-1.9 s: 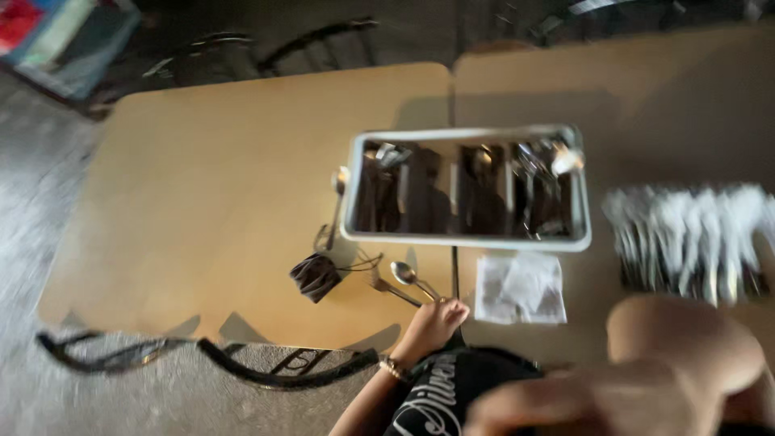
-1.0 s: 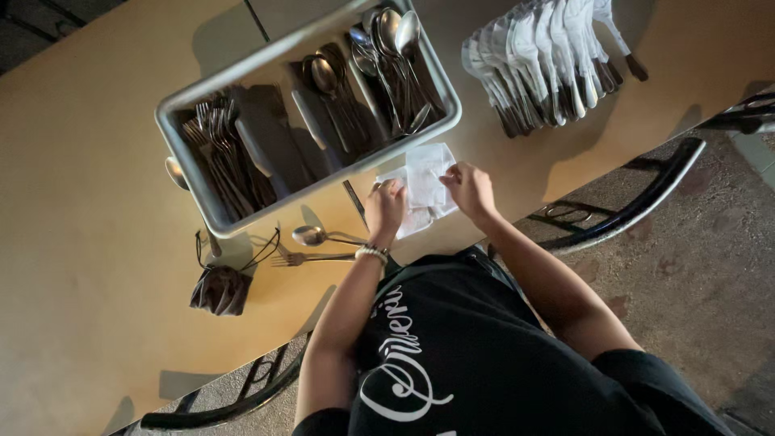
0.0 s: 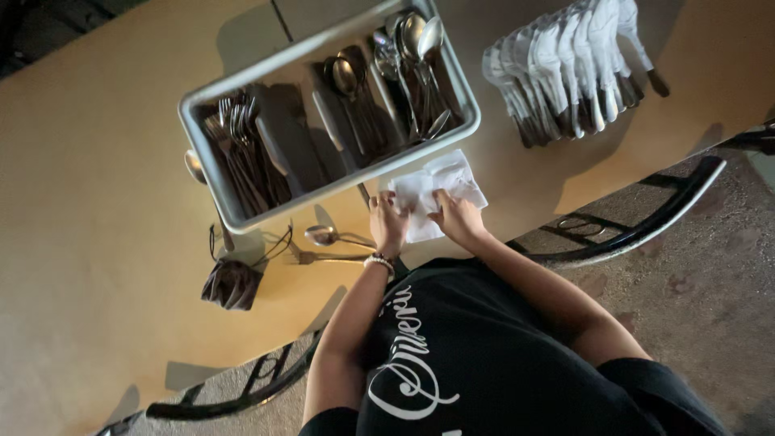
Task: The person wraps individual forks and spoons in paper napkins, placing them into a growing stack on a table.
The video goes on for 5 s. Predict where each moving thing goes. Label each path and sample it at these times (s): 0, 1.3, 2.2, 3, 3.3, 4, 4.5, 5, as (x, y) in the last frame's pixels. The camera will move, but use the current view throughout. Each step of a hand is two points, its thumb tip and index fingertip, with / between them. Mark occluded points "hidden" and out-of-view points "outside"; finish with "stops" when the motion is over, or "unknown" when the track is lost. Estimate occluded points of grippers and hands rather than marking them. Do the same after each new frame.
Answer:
stack of folded white napkins: (417, 197) (356, 206) (367, 236) (360, 251) (352, 257) (361, 240) (373, 248) (378, 252)
white paper napkin: hidden hidden hidden (394, 209) (417, 192) (381, 208) (396, 214) (405, 217)
left hand: (411, 207)/(394, 197) (367, 231)/(351, 219) (378, 246)/(373, 218) (364, 260)/(360, 227) (349, 262)/(357, 226) (380, 249)/(370, 227) (385, 253)/(375, 234) (386, 252)/(381, 236)
right hand: (430, 216)/(436, 197) (401, 227)/(390, 197) (392, 256)/(387, 219) (408, 207)/(412, 191) (431, 175)/(420, 167) (383, 253)/(377, 219) (397, 225)/(390, 208) (400, 214)/(404, 179)

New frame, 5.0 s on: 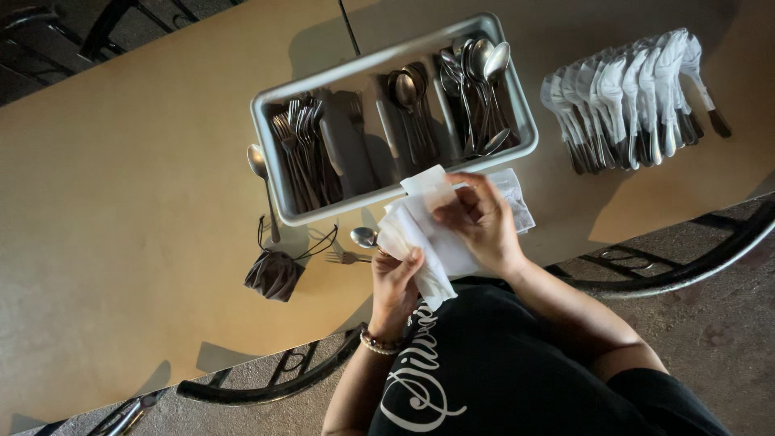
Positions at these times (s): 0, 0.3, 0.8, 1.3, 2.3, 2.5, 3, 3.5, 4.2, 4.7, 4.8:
stack of folded white napkins: (412, 251) (395, 257) (414, 247) (415, 246) (408, 251) (424, 241) (444, 212) (443, 216) stops
white paper napkin: (441, 220) (453, 208) (459, 200) (436, 203) (460, 210) (518, 183) (523, 202) (420, 252) (307, 292) (300, 264) (303, 263)
left hand: (419, 252)/(415, 237) (398, 255)/(399, 228) (419, 249)/(414, 238) (431, 252)/(422, 233) (416, 245)/(418, 232) (428, 234)/(428, 229) (438, 214)/(430, 200) (379, 241)/(389, 229) (278, 293)/(284, 290) (277, 271)/(283, 268) (280, 270)/(286, 267)
right hand: (436, 217)/(444, 184) (474, 181)/(477, 173) (461, 198)/(454, 188) (438, 226)/(435, 200) (490, 185)/(495, 166) (546, 166)/(554, 148) (517, 228)/(507, 210) (409, 256)/(376, 215) (307, 156)/(321, 151) (313, 147)/(318, 145) (306, 144)/(314, 142)

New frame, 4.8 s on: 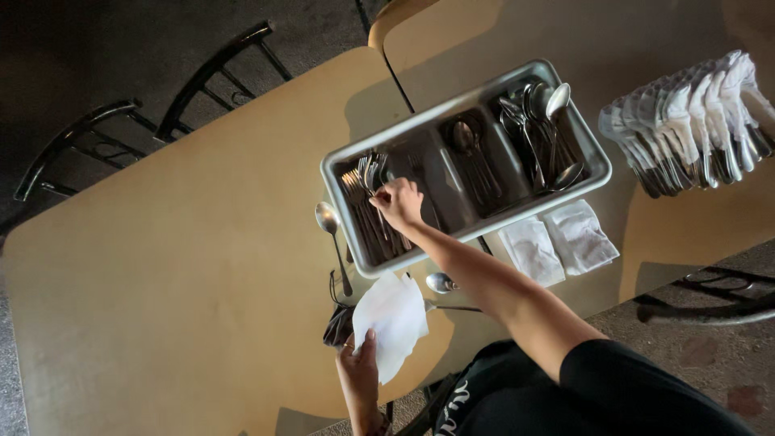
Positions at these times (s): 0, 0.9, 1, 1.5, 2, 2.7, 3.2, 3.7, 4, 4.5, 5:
white paper napkin: (391, 323) (415, 307) (423, 304) (426, 302) (429, 294) (492, 298) (494, 301) (484, 296) (480, 298) (464, 291) (483, 302)
metal fork: (379, 203) (433, 174) (439, 170) (469, 154) (474, 202) (524, 326) (520, 328) (504, 325) (497, 329) (493, 327) (506, 340)
metal spoon: hidden hidden hidden (470, 159) (473, 202) (521, 327) (518, 327) (503, 323) (496, 329) (491, 327) hidden
left hand: (370, 332)/(373, 329) (397, 316)/(398, 310) (401, 314)/(401, 307) (409, 310)/(407, 298) (418, 305)/(420, 294) (465, 302)/(464, 282) (465, 303)/(465, 277) (458, 298)/(454, 284) (450, 297)/(447, 283) (429, 300)/(432, 283) (457, 302)/(451, 288)
right hand: (377, 202)/(384, 199) (468, 156)/(467, 158) (464, 159)/(464, 164) (466, 159)/(474, 154) (476, 203)/(470, 210) (531, 328)/(510, 329) (523, 331)/(509, 335) (503, 326)/(493, 330) (496, 327)/(485, 332) (497, 328)/(480, 329) (504, 334)/(485, 335)

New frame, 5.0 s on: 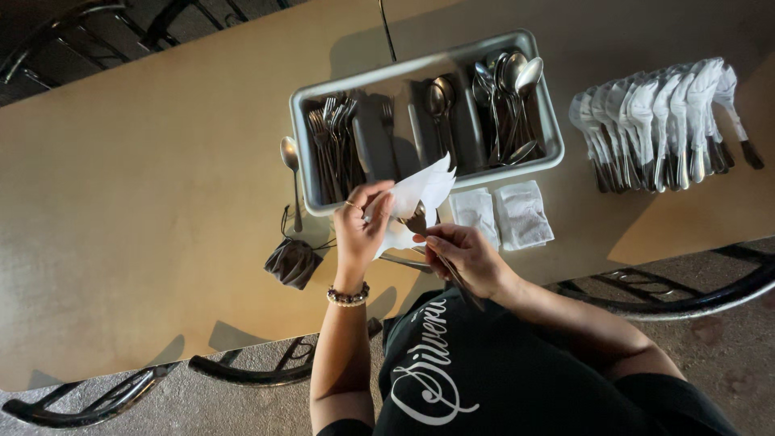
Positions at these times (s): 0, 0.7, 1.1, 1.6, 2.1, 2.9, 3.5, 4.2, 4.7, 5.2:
white paper napkin: (415, 202) (423, 219) (427, 217) (432, 224) (426, 230) (431, 258) (427, 257) (425, 254) (445, 252) (439, 246)
metal fork: (431, 242) (435, 253) (439, 253) (448, 262) (448, 259) (451, 261) stops
left hand: (391, 197)/(389, 185) (404, 214)/(405, 198) (409, 213)/(408, 198) (417, 219)/(417, 206) (417, 221)/(418, 206) (422, 222)/(424, 202) (427, 225)/(425, 201) (419, 275)/(419, 242) (431, 269)/(435, 227) (416, 276)/(444, 244)
right hand: (432, 239)/(417, 241) (439, 253)/(425, 264) (442, 257)/(424, 262) (463, 228)/(455, 218) (430, 216)/(439, 207) (433, 222)/(448, 214) (430, 262)/(427, 239) (442, 220)/(442, 210) (441, 224)/(438, 210) (436, 226)/(437, 210)

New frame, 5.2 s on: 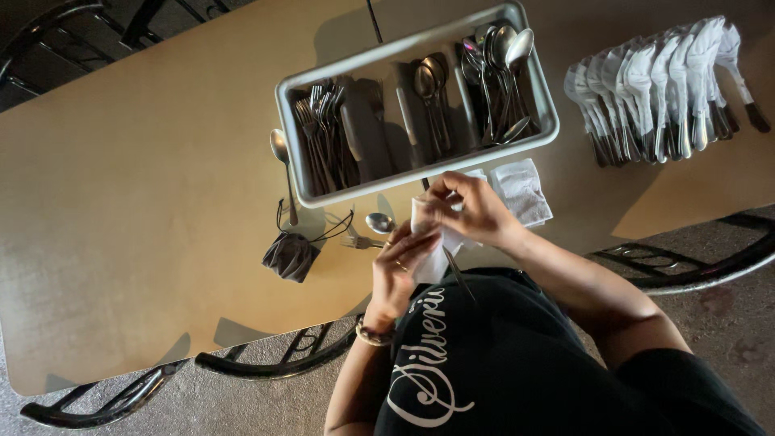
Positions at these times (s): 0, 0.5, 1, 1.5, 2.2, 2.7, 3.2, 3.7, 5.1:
white paper napkin: (430, 240) (431, 245) (418, 253) (378, 216) (369, 210) (369, 225) (375, 255) (460, 141) (515, 145)
metal fork: (448, 254) (450, 262) (439, 263) (401, 229) (396, 222) (396, 209) (404, 234) (446, 190) (514, 177)
left hand: (406, 273)/(435, 237) (384, 250)/(390, 231) (409, 227)/(416, 231) (390, 210)/(396, 208) (385, 208)/(388, 196) (392, 214)/(384, 206) (402, 243)/(395, 237) (434, 215)/(444, 209) (533, 177)/(535, 158)
right hand: (426, 220)/(426, 203) (415, 216)/(424, 205) (406, 237)/(406, 208) (411, 232)/(407, 214) (408, 221)/(392, 216) (407, 205)/(402, 192) (400, 241)/(393, 221) (448, 194)/(439, 182) (528, 181)/(519, 176)

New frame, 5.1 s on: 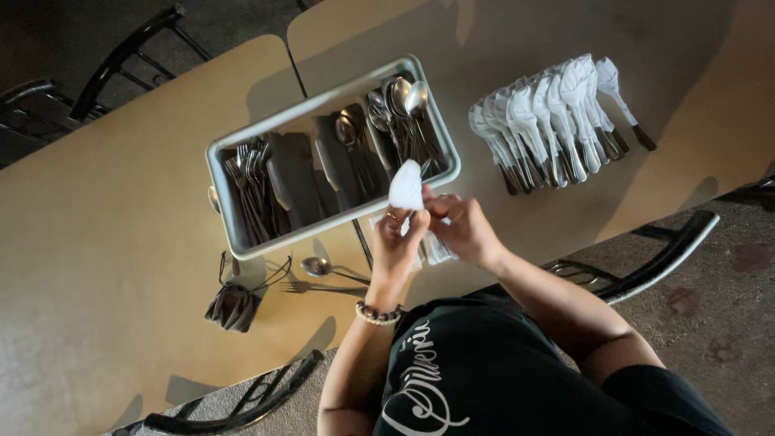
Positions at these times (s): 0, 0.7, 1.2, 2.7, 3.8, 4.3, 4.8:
white paper napkin: (406, 189) (327, 198) (322, 217) (347, 222) (503, 138) hidden hidden
metal fork: (409, 218) (367, 228) (373, 231) (394, 230) (518, 167) hidden hidden
napkin-wrapped cutlery set: (624, 107) (624, 107) (624, 107) (624, 107) (624, 107) (608, 116) (608, 102)
left hand: (423, 217)/(425, 199) (377, 200)/(365, 228) (383, 202)/(366, 229) (405, 202)/(391, 229) (449, 218)/(444, 198) (382, 251)/(375, 242) (387, 245)/(364, 236)
right hand: (422, 221)/(417, 216) (417, 256)/(417, 249) (430, 227)/(410, 259) (441, 247)/(447, 242) (524, 170)/(525, 163) (605, 113)/(606, 109) (604, 111)/(606, 115)

